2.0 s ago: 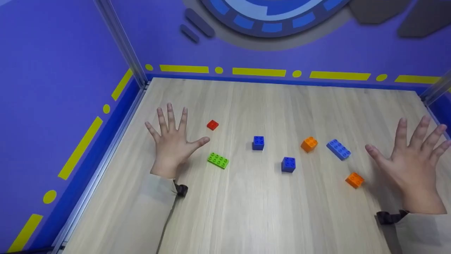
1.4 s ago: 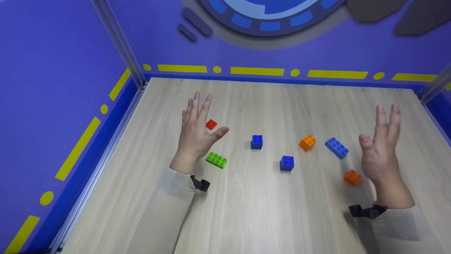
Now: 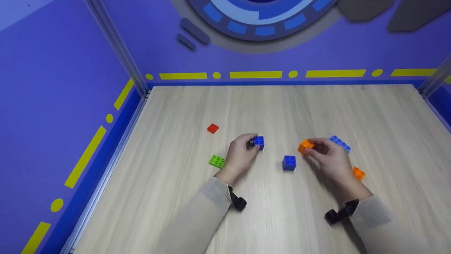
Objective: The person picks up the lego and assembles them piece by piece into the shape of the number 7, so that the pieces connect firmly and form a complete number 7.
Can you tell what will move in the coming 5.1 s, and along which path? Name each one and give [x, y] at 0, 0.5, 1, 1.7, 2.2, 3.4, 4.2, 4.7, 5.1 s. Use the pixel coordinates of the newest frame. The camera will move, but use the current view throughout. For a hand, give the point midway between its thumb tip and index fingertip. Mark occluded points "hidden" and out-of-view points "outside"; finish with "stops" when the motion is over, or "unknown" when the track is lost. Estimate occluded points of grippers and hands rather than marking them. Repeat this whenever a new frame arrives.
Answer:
dark blue square brick: [259, 143] [263, 139] [264, 136] [273, 132] [275, 127] [284, 135] [284, 137] [286, 139] [290, 143]
tall orange square brick: [306, 147] [299, 147] [292, 155] stops
left hand: [261, 143] [264, 141] [266, 138] [274, 132] [276, 129] [285, 136] [285, 138] [288, 141] [292, 144]
right hand: [309, 147] [304, 147] [297, 154] [295, 154] [294, 156] stops

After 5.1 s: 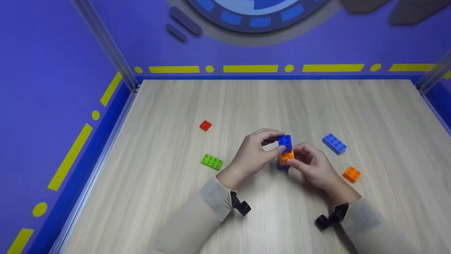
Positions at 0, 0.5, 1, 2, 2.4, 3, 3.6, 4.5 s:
left hand: [287, 144] [291, 149] [295, 151] stops

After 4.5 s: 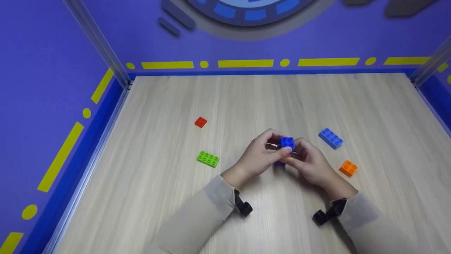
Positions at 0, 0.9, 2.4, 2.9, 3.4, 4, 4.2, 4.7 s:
lime green rectangular plate: [208, 159] [208, 159] [209, 159] [210, 158] [211, 151] [213, 149] [214, 150] [217, 151]
left hand: [291, 146] [202, 117] [210, 162] [208, 163] [212, 158] [214, 156] [215, 156] [218, 158]

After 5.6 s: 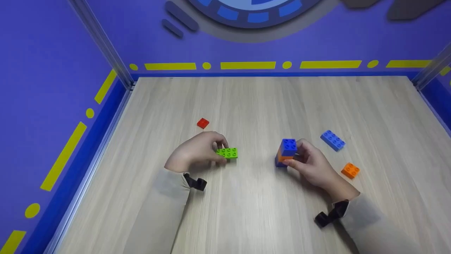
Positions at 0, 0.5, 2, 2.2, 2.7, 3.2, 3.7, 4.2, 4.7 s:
lime green rectangular plate: [228, 152] [233, 152] [265, 122] [270, 123] [276, 129] [282, 134] [283, 142] stops
left hand: [229, 160] [235, 159] [267, 129] [272, 129] [279, 135] [286, 139] [288, 146] stops
right hand: [289, 159] [289, 159] [289, 159] [289, 159] [289, 158] [288, 158] [288, 159] [287, 155] [300, 141]

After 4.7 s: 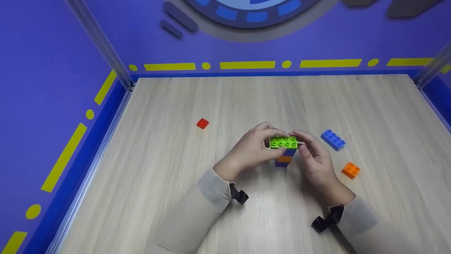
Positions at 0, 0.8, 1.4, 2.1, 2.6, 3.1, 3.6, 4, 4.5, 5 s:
left hand: [289, 146] [289, 146] [288, 146] [289, 146] [289, 146] [289, 146] [289, 146] [286, 142] [268, 131] [231, 116]

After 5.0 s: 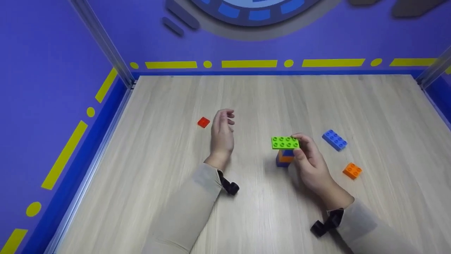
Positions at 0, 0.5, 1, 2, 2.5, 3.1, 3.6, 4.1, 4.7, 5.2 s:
small red square plate: [204, 122] [204, 122] [204, 122] [205, 116] [217, 111] [229, 111] [235, 114] [249, 126] [265, 139] [266, 142]
left hand: [232, 115] [205, 108] [202, 116] [210, 119] [222, 115] [235, 113] [242, 118] [255, 130] [273, 143] [277, 147]

